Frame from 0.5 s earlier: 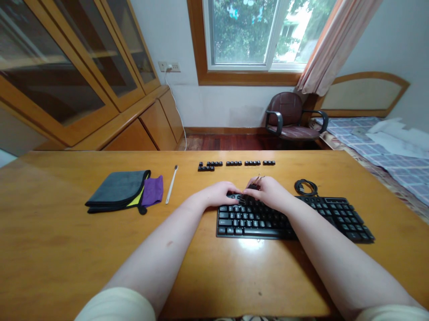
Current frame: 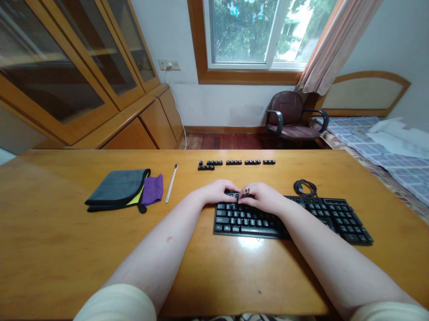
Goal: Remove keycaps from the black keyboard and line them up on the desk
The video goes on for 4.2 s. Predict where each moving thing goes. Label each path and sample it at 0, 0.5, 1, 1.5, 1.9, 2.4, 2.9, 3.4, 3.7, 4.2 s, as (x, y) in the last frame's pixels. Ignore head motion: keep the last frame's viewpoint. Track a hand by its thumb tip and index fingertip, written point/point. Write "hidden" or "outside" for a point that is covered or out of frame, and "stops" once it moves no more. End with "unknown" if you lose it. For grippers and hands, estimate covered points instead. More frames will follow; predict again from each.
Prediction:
wire keycap puller: (246, 192) (249, 190) (257, 181) (259, 176) stops
black keycap: hidden hidden (244, 194) (243, 187) (243, 187) (240, 186) (242, 189) (221, 178) (219, 176) (219, 172)
left hand: (236, 202)/(242, 196) (236, 202)/(242, 195) (236, 203)/(243, 194) (244, 193)/(246, 180) (244, 192)/(247, 184) (243, 193)/(243, 181) (242, 191)/(246, 188) (223, 181)/(224, 178) (220, 178)/(221, 176) (219, 175)/(220, 172)
right hand: (240, 201)/(240, 202) (242, 196)/(242, 200) (247, 183)/(248, 190) (250, 176)/(250, 182) (251, 174)/(251, 180) (247, 180)/(246, 185) (248, 177)/(247, 183) stops

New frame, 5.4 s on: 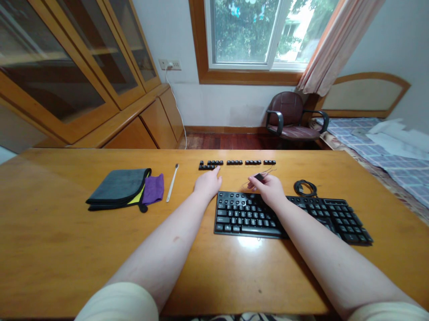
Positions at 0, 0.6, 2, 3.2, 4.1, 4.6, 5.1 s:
wire keycap puller: (259, 177) (259, 178) (255, 182) (255, 187) (260, 179) stops
left hand: (220, 177)/(219, 167) (220, 177)/(216, 166) (241, 195)/(244, 193) (241, 202)/(247, 195) (243, 189)/(244, 179) (244, 190)/(247, 186) (239, 185)/(241, 182)
right hand: (249, 177)/(250, 183) (249, 178)/(250, 183) (246, 185)/(251, 193) (246, 192)/(248, 197) (250, 177)/(248, 182) (249, 177)/(248, 182) (251, 174)/(251, 179)

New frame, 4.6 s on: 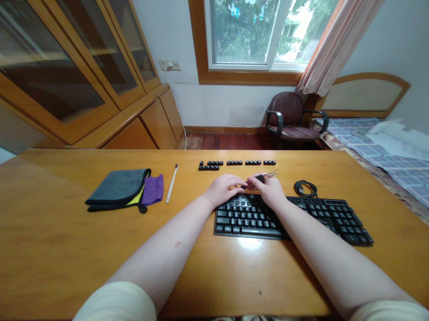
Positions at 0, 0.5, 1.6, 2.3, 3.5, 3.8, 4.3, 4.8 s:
black keycap: (243, 187) (240, 181) (221, 172) (221, 170) stops
left hand: (244, 191)/(247, 186) (239, 185)/(241, 182) (221, 176)/(222, 172) (221, 177)/(222, 169) (221, 177)/(221, 166) (220, 177)/(221, 166) (221, 176)/(221, 164) (211, 168)/(211, 160)

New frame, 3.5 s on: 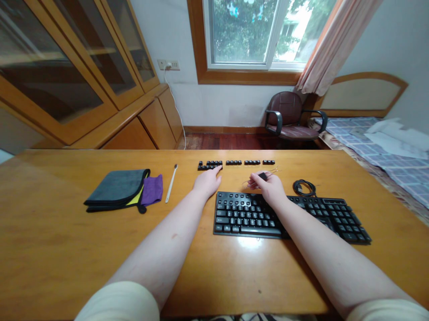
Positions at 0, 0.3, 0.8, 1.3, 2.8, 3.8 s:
wire keycap puller: (262, 177) (262, 176) (262, 177) (264, 177) (227, 166) (228, 164)
left hand: (220, 177)/(220, 166) (220, 176)/(220, 166) (221, 176)/(220, 164) (210, 168)/(210, 160) (198, 170)/(196, 162) (205, 170)/(202, 169)
right hand: (251, 174)/(252, 180) (251, 174)/(252, 180) (251, 174)/(252, 180) (255, 174)/(253, 180) (226, 169)/(224, 169) (226, 169)/(224, 168)

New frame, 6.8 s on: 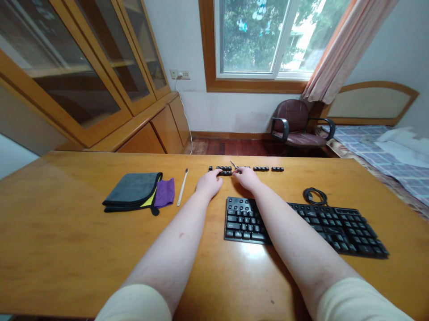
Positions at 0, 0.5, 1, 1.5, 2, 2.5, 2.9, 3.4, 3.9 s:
left hand: (219, 178)/(222, 171) (208, 171)/(206, 167) (207, 174)/(206, 169) (208, 174)/(206, 169) (208, 174)/(206, 169) (208, 174)/(207, 170) (208, 174)/(207, 170) (208, 175)/(207, 169) (238, 183)/(238, 176)

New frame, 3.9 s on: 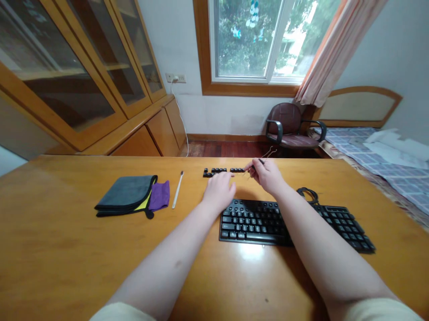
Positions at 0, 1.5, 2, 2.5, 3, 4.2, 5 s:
black keyboard: (294, 226) (282, 225) stops
wire keycap puller: hidden (255, 207) (266, 190) (260, 194) (260, 197) (259, 193) (257, 196)
black keycap: hidden hidden (250, 198) (243, 200) (242, 200) (244, 201) (241, 195)
left hand: (232, 184)/(233, 177) (249, 222)/(247, 204) (248, 213)/(246, 199) (243, 206)/(243, 200) (244, 206)/(242, 199) (245, 206)/(248, 201) (241, 199)/(238, 195)

